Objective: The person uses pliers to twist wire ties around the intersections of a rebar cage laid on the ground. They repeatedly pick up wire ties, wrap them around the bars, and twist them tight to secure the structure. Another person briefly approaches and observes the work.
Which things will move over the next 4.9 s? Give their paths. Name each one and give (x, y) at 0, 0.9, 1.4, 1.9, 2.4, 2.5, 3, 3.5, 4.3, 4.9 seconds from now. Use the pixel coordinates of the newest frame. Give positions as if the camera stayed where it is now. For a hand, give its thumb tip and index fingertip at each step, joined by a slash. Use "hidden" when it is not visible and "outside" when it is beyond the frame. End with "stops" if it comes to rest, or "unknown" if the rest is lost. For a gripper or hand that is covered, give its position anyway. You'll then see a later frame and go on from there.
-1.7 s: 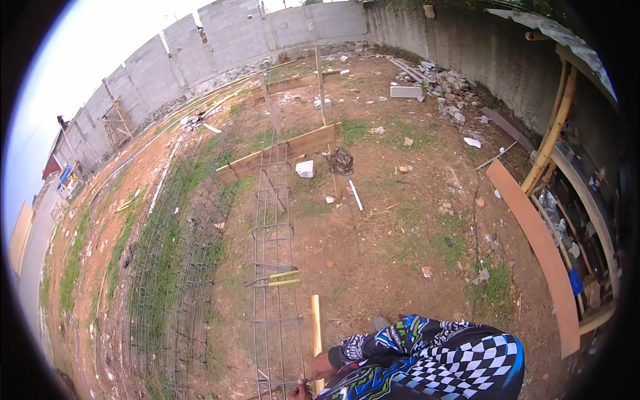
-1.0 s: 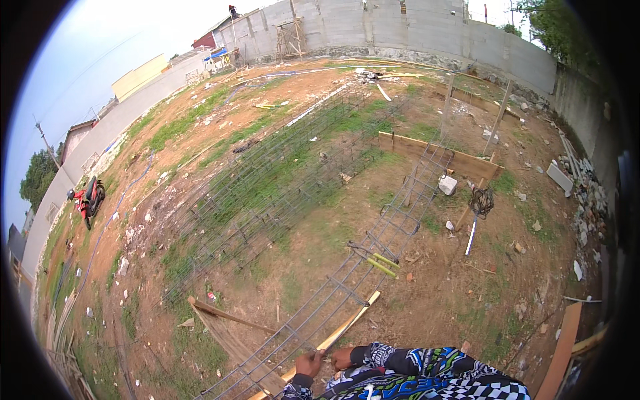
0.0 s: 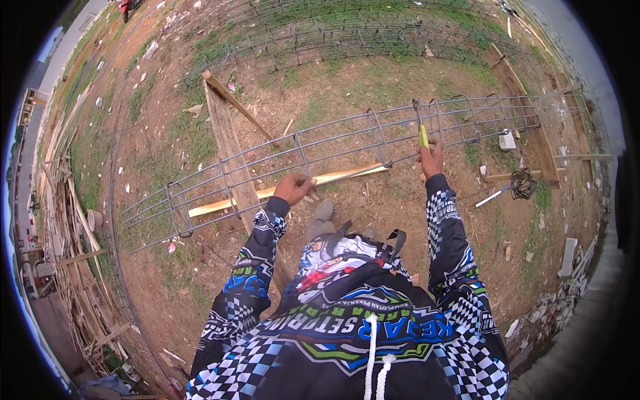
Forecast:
pliers with yellow-green handles: (421, 130) (343, 199) (342, 202) (337, 201) (346, 219) (332, 206) (326, 192) (333, 197) (339, 200) (342, 207)
left hand: (315, 180)/(310, 187) (316, 179)/(310, 190) (316, 182)/(309, 191) (311, 186)/(304, 190) (302, 182)/(297, 184) (296, 178)/(293, 182) (316, 176)/(310, 181) (305, 180)/(300, 189) (311, 182)/(303, 189) (313, 182)/(304, 189)
right hand: (419, 148)/(424, 138) (368, 217)/(348, 191) (364, 223)/(351, 195) (349, 212)/(351, 198) (345, 210)/(346, 204) (343, 206)/(344, 199) (339, 205)/(348, 191) (350, 216)/(351, 199) (351, 222)/(360, 203) (356, 232)/(362, 209)

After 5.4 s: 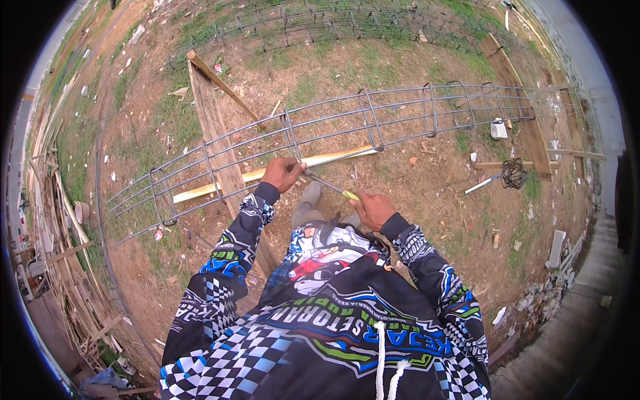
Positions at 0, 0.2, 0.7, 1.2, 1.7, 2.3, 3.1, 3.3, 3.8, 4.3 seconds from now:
pliers with yellow-green handles: (335, 187) (336, 198) (335, 190) (329, 194) (322, 183) (322, 181) (398, 172) (404, 173) (437, 193) (424, 213)
left hand: (304, 165)/(296, 171) (303, 164)/(296, 169) (304, 164)/(295, 170) (291, 173)/(305, 183) (305, 146)/(304, 154) (321, 148)/(327, 154) (397, 153)/(391, 156) (411, 154)/(406, 157) (420, 140)/(418, 142) (434, 188)/(435, 185)
right hand: (351, 205)/(359, 198) (343, 215)/(348, 221) (352, 208)/(357, 193) (340, 229)/(345, 223) (333, 197)/(341, 189) (331, 191)/(337, 185) (384, 202)/(398, 183) (382, 198)/(400, 173) (419, 200)/(433, 190) (414, 210)/(408, 204)

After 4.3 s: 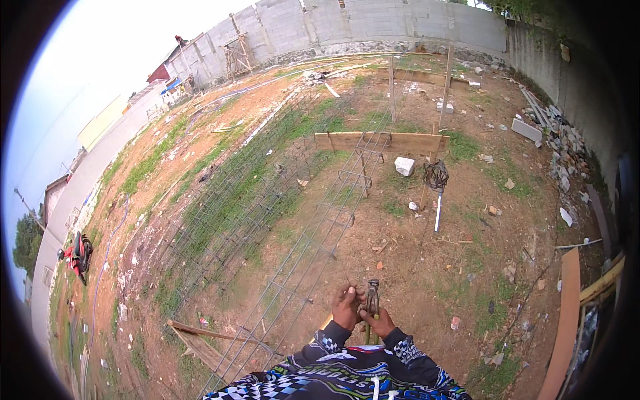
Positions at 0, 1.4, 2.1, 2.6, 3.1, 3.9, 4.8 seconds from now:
pliers with yellow-green handles: (373, 305) (398, 286) (411, 270) (454, 231) (454, 231) (450, 208) (441, 196)
left hand: (352, 290)/(354, 286) (365, 273)/(370, 273) (399, 246)/(404, 248) (439, 206)/(440, 207) (450, 209)/(452, 213) (437, 186)/(439, 190) (431, 188)/(432, 190)
right hand: (361, 312)/(359, 312) (386, 296)/(390, 299) (401, 273)/(404, 276) (443, 233)/(442, 240) (449, 234)/(451, 236) (442, 208)/(446, 213) (438, 203)/(441, 204)

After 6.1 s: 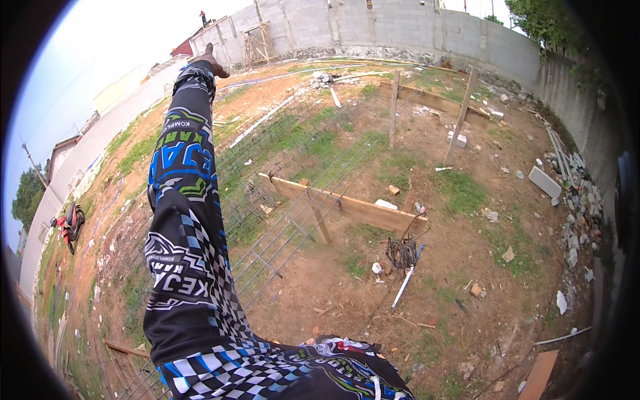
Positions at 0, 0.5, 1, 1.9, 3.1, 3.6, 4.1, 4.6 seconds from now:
pliers with yellow-green handles: hidden (404, 386) (397, 386) (387, 395) (384, 395) (379, 399) (386, 394) (411, 333)
left hand: (222, 76)/(205, 44) (242, 53)/(225, 16) (450, 23)/outside (355, 317)/(356, 311) (445, 57)/(458, 30) (407, 269)/(415, 256) (304, 345)/(301, 341) (385, 321)/(385, 317)
right hand: (395, 382)/(401, 386) (390, 387)/(392, 391) (387, 387)/(387, 391) (377, 394)/(376, 399) (373, 393)/outside (367, 399)/outside (376, 398)/outside (400, 334)/(403, 337)

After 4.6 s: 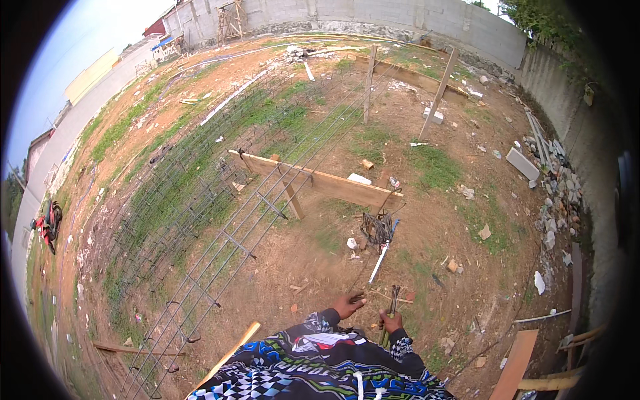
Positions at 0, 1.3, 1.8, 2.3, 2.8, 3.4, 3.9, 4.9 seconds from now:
pliers with yellow-green handles: (391, 310) (360, 195) (351, 193) stops
left hand: (364, 299)/(364, 294) (277, 276)/(278, 276) (284, 224)/(284, 212) (264, 194)/(262, 206) (225, 220)/(229, 226) (222, 234)/(222, 236) (240, 252)/(236, 247) (166, 302)/(162, 298)
right hand: (380, 311)/(382, 315) (356, 181)/(370, 182) (312, 245)/(307, 249) (342, 274)/(336, 277) (301, 265)/(306, 269) (265, 264)/(268, 263) (341, 327)/(342, 327) (335, 349)/(336, 352)

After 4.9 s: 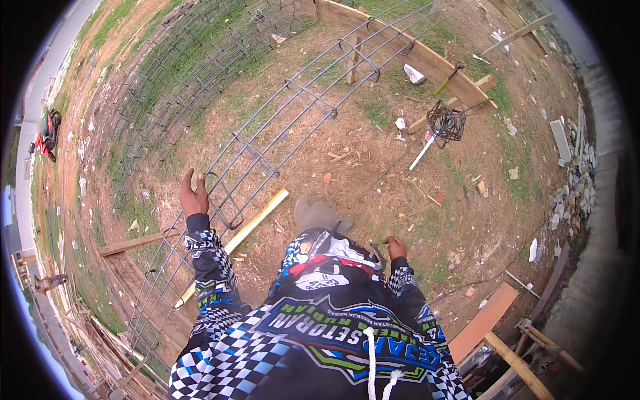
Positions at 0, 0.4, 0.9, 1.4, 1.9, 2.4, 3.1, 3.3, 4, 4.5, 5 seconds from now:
left hand: (199, 175)/(192, 170) (211, 252)/(207, 248) (236, 212)/(234, 219) (225, 216)/(228, 227) (221, 245)/(229, 227) (246, 193)/(251, 191) (228, 280)/(230, 274) (193, 277)/(206, 272) (295, 77)/(290, 82) (352, 50)/(340, 46) (347, 54)/(334, 52)
right hand: (387, 239)/(385, 241) (292, 170)/(301, 164) (300, 164)/(305, 159) (363, 110)/(366, 108) (323, 127)/(329, 127) (202, 176)/(200, 158) (243, 165)/(252, 162) (340, 158)/(348, 161) (333, 128)/(335, 124) (371, 93)/(377, 89) (371, 93)/(375, 91)

